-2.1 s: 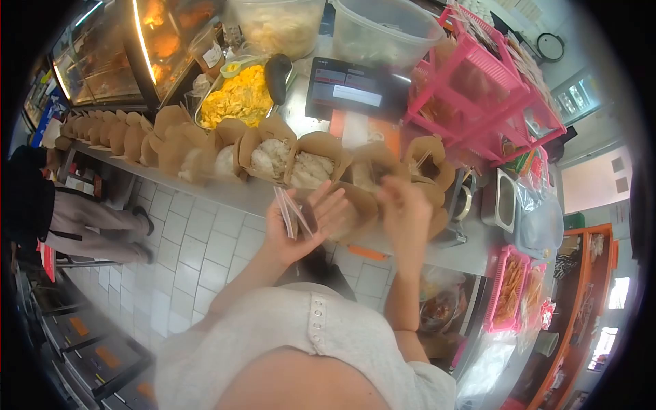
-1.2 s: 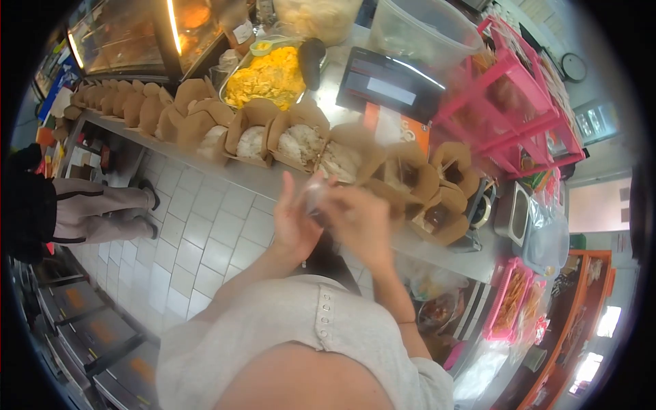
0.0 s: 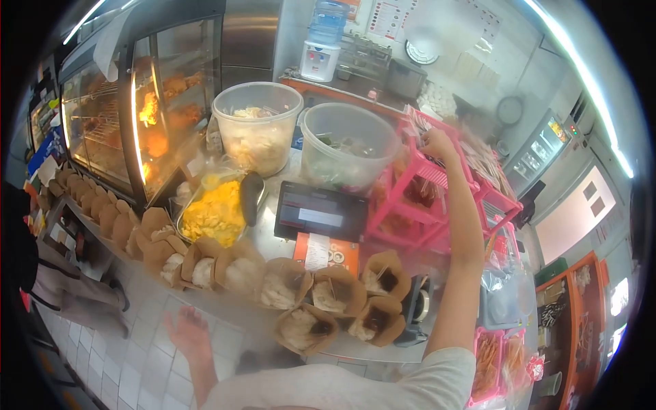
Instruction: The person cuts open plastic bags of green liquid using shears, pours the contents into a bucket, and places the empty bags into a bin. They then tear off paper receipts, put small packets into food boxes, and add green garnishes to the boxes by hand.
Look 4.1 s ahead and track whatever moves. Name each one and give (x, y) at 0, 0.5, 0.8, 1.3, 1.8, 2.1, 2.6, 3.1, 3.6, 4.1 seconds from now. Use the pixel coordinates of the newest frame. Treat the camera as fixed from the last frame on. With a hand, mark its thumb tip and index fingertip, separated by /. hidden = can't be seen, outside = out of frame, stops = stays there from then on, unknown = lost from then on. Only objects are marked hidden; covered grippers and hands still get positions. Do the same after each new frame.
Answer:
bunch of dark sauce packets: (420, 133) (432, 129) (315, 191) (191, 341) (189, 336) (185, 342) (172, 337) (179, 339) (174, 346) hidden
left hand: (166, 314)/(184, 310) (196, 290)/(213, 289) (220, 256)/(262, 248) (182, 315)/(198, 304) (181, 315)/(194, 305) (174, 320)/(188, 307) (162, 315)/(175, 300) (163, 322)/(178, 307) (163, 325)/(174, 310) (171, 323)/(181, 315)
right hand: (417, 154)/(422, 142) (439, 124)/(446, 129) (340, 192)/(333, 185) (209, 337)/(198, 319) (243, 263)/(236, 257) (197, 319)/(190, 313) (193, 266)/(189, 262) (200, 296)/(198, 284) (190, 323)/(187, 309) (228, 318)/(228, 295)

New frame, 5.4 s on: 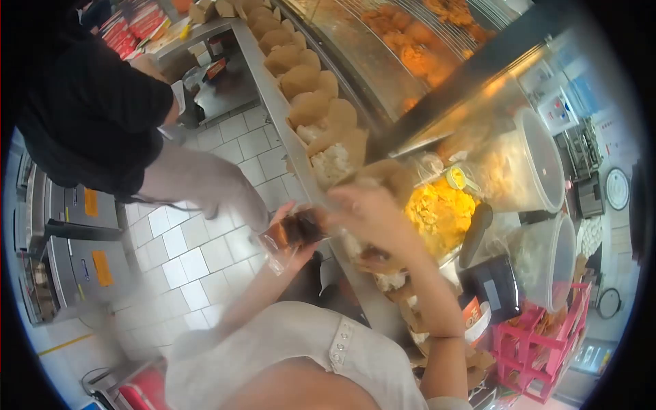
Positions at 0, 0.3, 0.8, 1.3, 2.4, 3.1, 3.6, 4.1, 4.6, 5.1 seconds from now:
bunch of dark sauce packets: (294, 233) (277, 216) (312, 204) (315, 129) hidden hidden hidden hidden hidden hidden
bunch of dark sauce packets: hidden hidden hidden hidden hidden hidden hidden hidden (588, 343) (250, 258)
left hand: (286, 204)/(305, 208) (275, 180)/(294, 178) (290, 176)/(310, 174) (287, 133)/(290, 136) (300, 127)/(303, 131) (268, 158)/(268, 151) (337, 252)/(328, 239) (354, 309)/(346, 301) (385, 332)/(384, 327) (237, 227)/(272, 229)
right hand: (343, 206)/(345, 201) (351, 145)/(349, 141) (323, 212)/(323, 195) (321, 118)/(320, 117) (330, 109)/(335, 108) (530, 254)/(529, 249) (565, 337)/(569, 339) (573, 321)/(576, 321) (592, 348)/(589, 346) (256, 283)/(258, 267)

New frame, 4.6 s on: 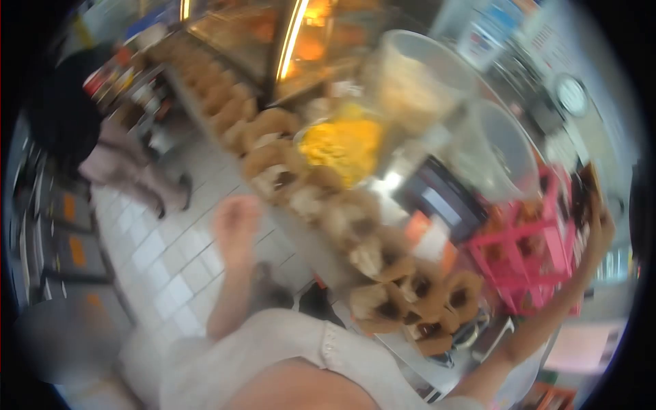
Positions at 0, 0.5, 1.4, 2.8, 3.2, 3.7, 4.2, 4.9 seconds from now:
bunch of dark sauce packets: (584, 195) (168, 196) (154, 98) (144, 78) (145, 76) (143, 78) (165, 33) hidden
left hand: (251, 205)/(252, 203) (162, 180)/(184, 175) (154, 91)/(162, 85) (148, 70)/(162, 62) (148, 70)/(159, 61) (144, 70)/(159, 62) (138, 71)/(152, 65) unknown
right hand: (593, 195)/(589, 201) (169, 208)/(168, 194) (192, 74)/(193, 72) (156, 70)/(158, 69) (154, 59)/(158, 55) (162, 50)/(164, 44) (169, 31)/(170, 25) unknown

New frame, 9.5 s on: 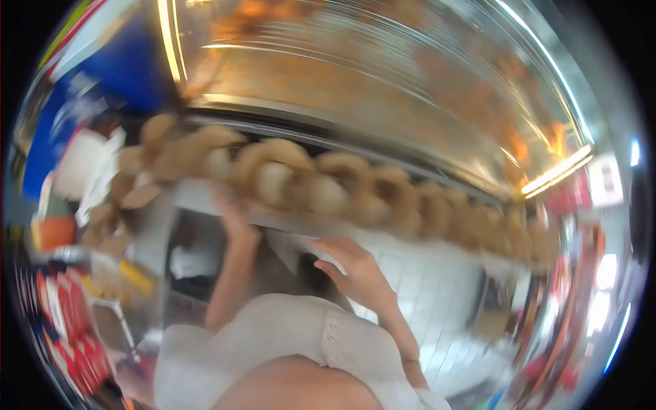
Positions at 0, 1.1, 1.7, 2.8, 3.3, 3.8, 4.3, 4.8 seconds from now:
bunch of green garnish bags: hidden hidden (543, 149) (586, 162) (561, 249) (558, 259) (560, 252) (558, 249)
small bag of green garnish: hidden hidden hidden hidden hidden (547, 268) (549, 260) (551, 254)
left hand: (218, 195)/(219, 188) (535, 226)/(538, 223) (533, 286)/(536, 294) (574, 238)/(574, 232) (561, 255)/(563, 247) (555, 258)/(553, 252) (559, 251)/(558, 247) (563, 246)/(561, 242)
right hand: (321, 266)/(313, 246) (574, 194)/(574, 189) (539, 169)/(534, 150) (584, 174)/(585, 168) (563, 258)/(571, 243) (560, 275)/(567, 265) (564, 259)/(567, 253) (564, 244)/(568, 237)

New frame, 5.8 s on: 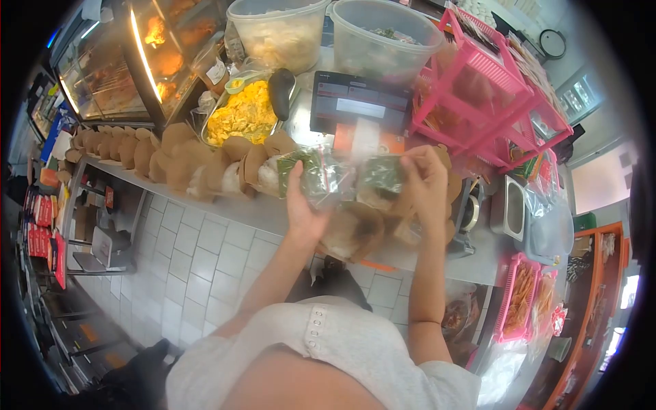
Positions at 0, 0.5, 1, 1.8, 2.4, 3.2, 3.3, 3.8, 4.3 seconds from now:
bunch of green garnish bags: (316, 175) (303, 180) (293, 184) (271, 189) (234, 180) (197, 178) (187, 180) (184, 189) (168, 205)
small bag of green garnish: (381, 177) hidden hidden (375, 198) hidden hidden hidden hidden hidden
small bag of green garnish: hidden hidden (361, 204) (353, 228) (349, 241) (349, 241) (349, 241) (349, 241) hidden
small bag of green garnish: hidden hidden hidden hidden hidden (243, 171) (254, 161) hidden hidden
left hand: (296, 163)/(322, 155) (282, 170)/(305, 159) (276, 177)/(295, 163) (255, 184)/(275, 168) (216, 180)/(233, 166) (185, 186)/(198, 169) (175, 191)/(184, 174) (174, 193)/(183, 176) (162, 203)/(173, 191)
right hand: (403, 157)/(404, 160) (343, 195)/(347, 178) (394, 201)/(385, 189) (302, 208)/(307, 182) (333, 169)/(330, 157) (245, 175)/(252, 161) (257, 160)/(259, 143) (199, 185)/(196, 168) (183, 180)/(171, 163)

